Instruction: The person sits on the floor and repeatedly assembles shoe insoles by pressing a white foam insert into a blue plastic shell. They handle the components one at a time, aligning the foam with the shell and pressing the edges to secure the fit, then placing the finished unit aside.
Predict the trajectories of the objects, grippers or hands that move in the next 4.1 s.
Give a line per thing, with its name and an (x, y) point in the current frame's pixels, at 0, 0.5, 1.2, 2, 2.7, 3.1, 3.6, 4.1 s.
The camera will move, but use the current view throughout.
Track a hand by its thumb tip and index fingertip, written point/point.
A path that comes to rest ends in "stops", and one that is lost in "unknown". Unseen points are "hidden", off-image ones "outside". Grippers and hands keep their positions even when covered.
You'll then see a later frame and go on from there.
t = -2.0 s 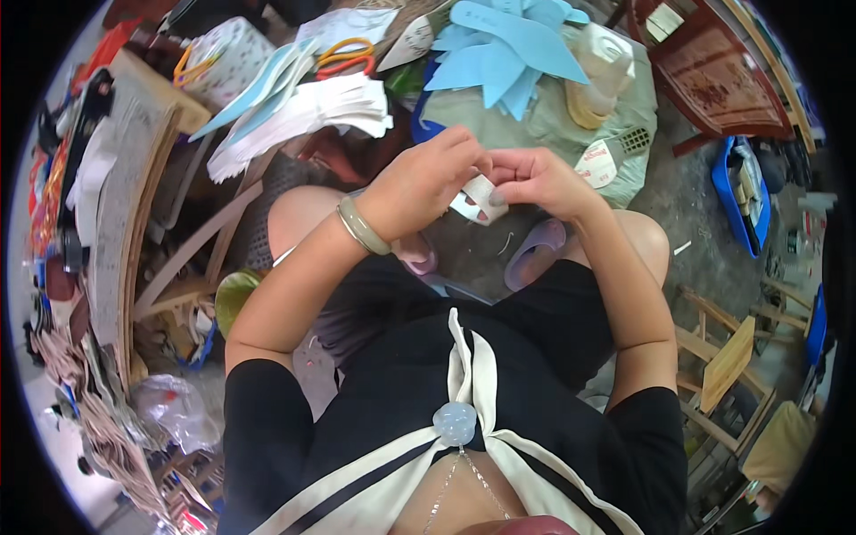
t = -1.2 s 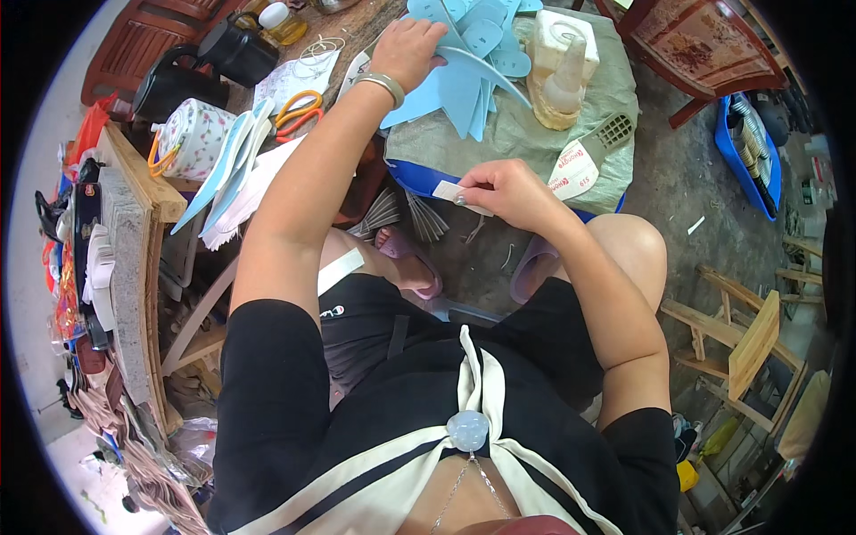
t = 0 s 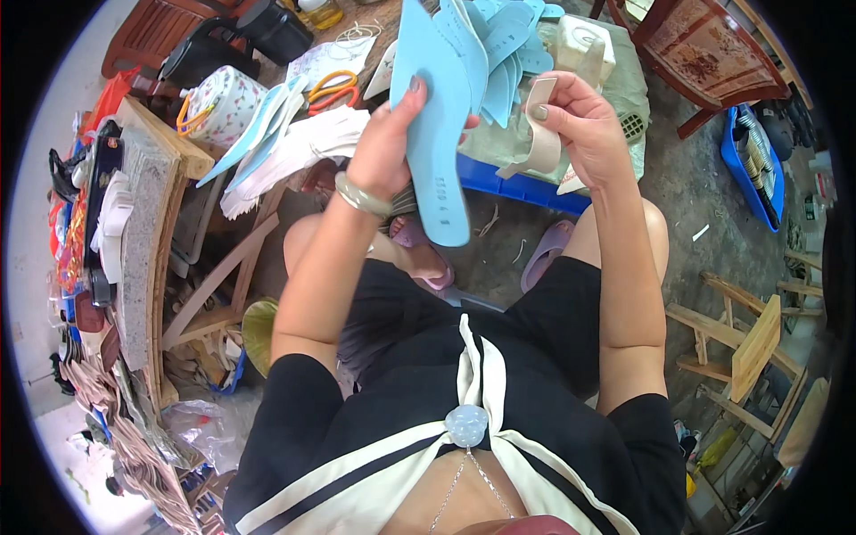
light blue pointed insole: (431, 120) (415, 175) (428, 171) (378, 175) (373, 176) (408, 180) (448, 190) (378, 165)
white edging strip: (543, 136) (488, 172) (482, 189) (432, 145) (428, 144) (442, 174) (462, 223) (449, 175)
left hand: (417, 81)/(452, 89) (400, 133)/(426, 124) (420, 148)/(433, 133) (362, 149)/(417, 105) (380, 147)/(414, 129) (407, 150)/(431, 116) (401, 167)/(463, 152) (408, 158)/(413, 130)
right hand: (533, 106)/(524, 96) (482, 127)/(469, 119) (476, 146)/(471, 143) (452, 150)/(442, 139) (444, 169)/(430, 170) (443, 175)/(442, 176) (460, 146)/(462, 168) (457, 177)/(454, 127)

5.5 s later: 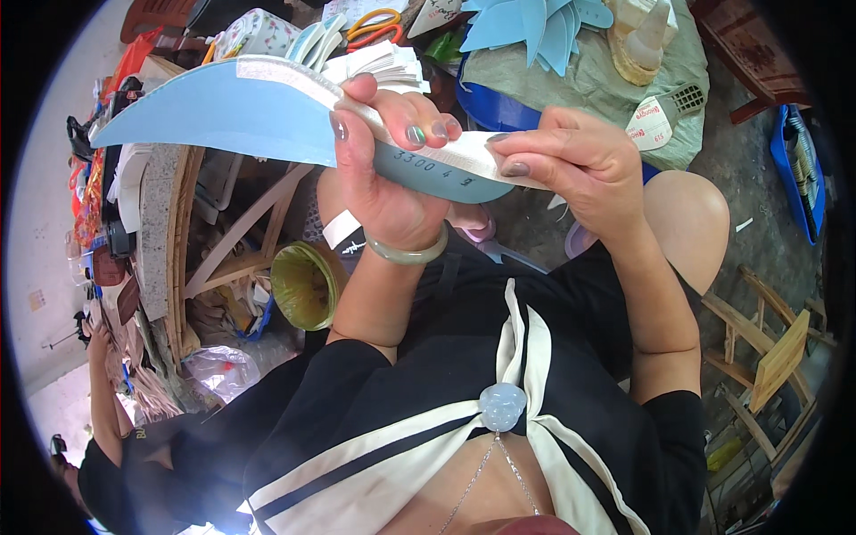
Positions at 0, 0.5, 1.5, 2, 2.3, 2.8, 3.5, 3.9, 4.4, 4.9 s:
light blue pointed insole: (308, 127) (293, 141) (519, 135) (485, 176) (510, 175) (504, 156) (491, 151) (474, 154) (467, 145) (457, 138)
white edging strip: (473, 151) (469, 160) (537, 116) (540, 89) (523, 74) (459, 47) (418, 57) (384, 66) (374, 61) (361, 64)
left hand: (316, 127)/(355, 76) (317, 155)/(358, 95) (509, 155)/(502, 138) (539, 140)/(541, 127) (535, 109)/(553, 114) (464, 78)/(496, 63) (481, 92)/(496, 97) (450, 100)/(470, 90) (454, 98)/(474, 94) (441, 98)/(460, 91)
right hand: (511, 168)/(500, 143) (501, 177)/(490, 148) (551, 109)/(534, 94) (583, 76)/(583, 51) (562, 64)/(560, 50) (534, 93)/(523, 80) (509, 133)/(507, 110) (510, 153)/(510, 133) (533, 121)/(518, 119) (529, 119)/(515, 119)

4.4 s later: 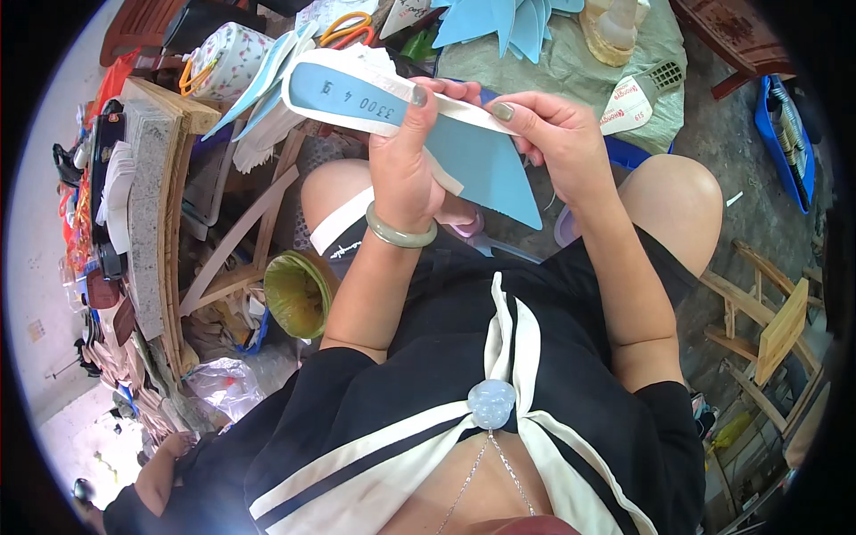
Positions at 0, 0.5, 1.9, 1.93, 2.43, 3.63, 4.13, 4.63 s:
light blue pointed insole: (439, 138) (427, 132) (462, 153) (461, 149) (429, 156) (483, 169) (499, 182) (511, 175)
white edging strip: (341, 64) (328, 68) (496, 164) (495, 162) (463, 94) (503, 101) (533, 85) (552, 80)
left hand: (421, 92)/(442, 87) (407, 94)/(427, 85) (467, 94)/(486, 98) (469, 95)/(489, 100) (444, 72)/(466, 104) (480, 91)/(517, 133) (507, 125)/(536, 156) (530, 124)/(546, 146)
right hand: (504, 109)/(490, 108) (500, 107)/(486, 108) (472, 127)/(458, 144) (472, 126)/(459, 143) (466, 142)/(451, 145) (493, 125)/(481, 68) (525, 131)/(502, 84) (574, 103)/(530, 62)

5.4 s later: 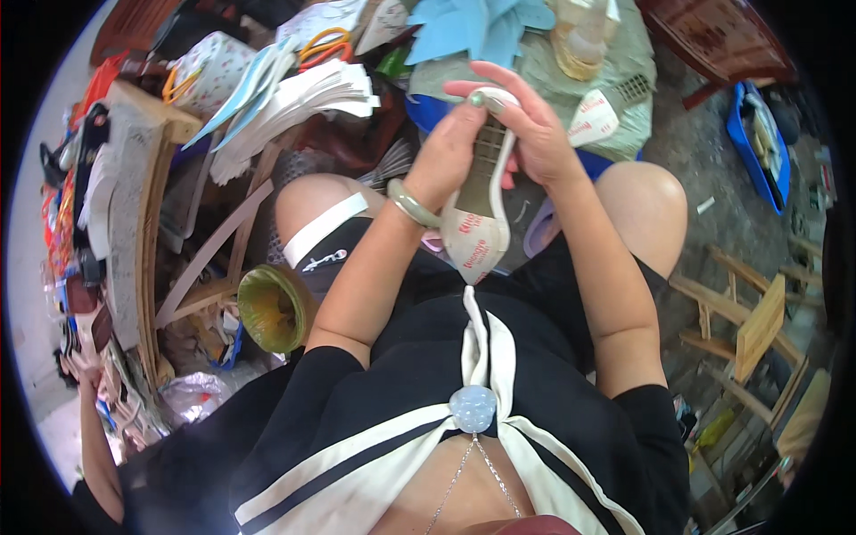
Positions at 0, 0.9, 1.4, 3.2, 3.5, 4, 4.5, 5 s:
light blue pointed insole: (479, 187) (467, 95) hidden (227, 93) stops
white edging strip: (506, 147) (497, 84) hidden hidden hidden hidden hidden hidden
light blue pointed insole: (476, 19) (476, 19) (476, 19) (476, 19) (479, 10) outside (409, 69) (429, 97)
white edging strip: hidden hidden hidden (518, 99) (532, 72) (509, 79) (516, 66) (489, 106)
left hand: (475, 98)/(511, 125) (487, 155)/(481, 135) (271, 54)/(251, 39) (451, 161)/(454, 140) (469, 8)/(489, 4) outside (388, 24)/(404, 22) (410, 70)/(423, 59)
right hand: (495, 104)/(473, 71) (554, 58)/(507, 34) (421, 158)/(410, 150) (591, 26)/(580, 10) (534, 8)/(524, 5) (496, 4)/(489, 4) (515, 20)/(502, 10) (490, 58)/(478, 55)

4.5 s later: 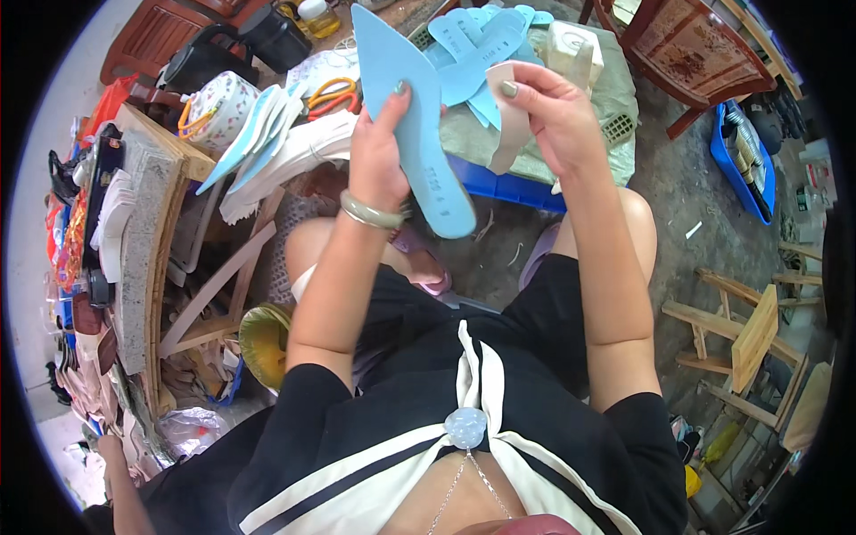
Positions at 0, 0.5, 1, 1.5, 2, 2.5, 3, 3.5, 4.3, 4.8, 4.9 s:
light blue pointed insole: (417, 127) (438, 156) (449, 160) (466, 146) (434, 162) (390, 165) (388, 155) (443, 179) (376, 151) (367, 154) (364, 156)
white edging strip: (511, 123) (489, 163) (497, 171) (501, 164) (463, 138) (419, 135) (427, 141) (461, 209) (438, 171) (458, 187) (459, 186)
left hand: (400, 84)/(412, 81) (421, 131)/(431, 119) (436, 139)/(438, 122) (465, 155)/(454, 122) (411, 143)/(437, 102) (359, 149)/(408, 118) (383, 153)/(424, 127) (443, 157)/(465, 143) (406, 142)/(407, 117) (400, 152)/(404, 121) (392, 151)/(399, 123)
right hand: (511, 80)/(499, 70) (490, 120)/(479, 116) (500, 128)/(489, 123) (492, 144)/(490, 144) (465, 137)/(445, 129) (447, 166)/(437, 163) (439, 190)/(438, 176) (471, 151)/(463, 159) (455, 180)/(447, 142) (466, 180)/(451, 154) (467, 177)/(452, 156)

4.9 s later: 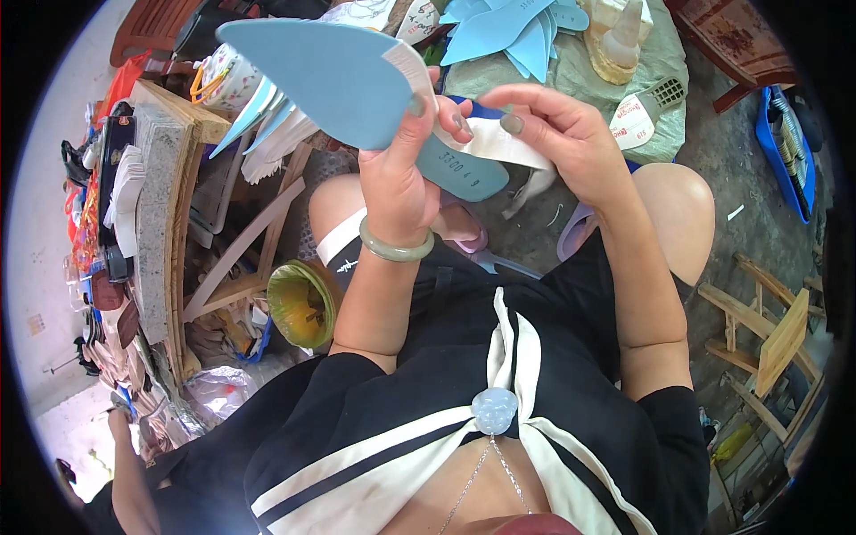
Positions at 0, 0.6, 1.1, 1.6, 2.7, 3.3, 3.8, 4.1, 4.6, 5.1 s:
light blue pointed insole: (379, 107) (309, 154) (317, 159) (325, 168) (504, 180) (478, 158) (470, 157) (461, 155) (451, 154) (438, 153)
white edging strip: (495, 140) (446, 158) (445, 162) (471, 167) (505, 83) (413, 68) (389, 78) (377, 78) (356, 85) (341, 84)
left hand: (413, 100)/(422, 70) (294, 153)/(318, 82) (296, 168)/(345, 74) (459, 176)/(456, 144) (514, 119)/(532, 123) (409, 97)/(453, 72) (446, 108)/(461, 102) (432, 108)/(444, 93) (430, 108)/(456, 106) (408, 105)/(437, 102)
right hand: (504, 131)/(486, 107) (490, 178)/(476, 152) (471, 178)/(468, 151) (468, 169)/(471, 150) (549, 82)/(544, 63) (491, 137)/(488, 119) (492, 139)/(483, 122) (493, 147)/(486, 132) (509, 127)/(494, 125) (505, 126)/(493, 130)

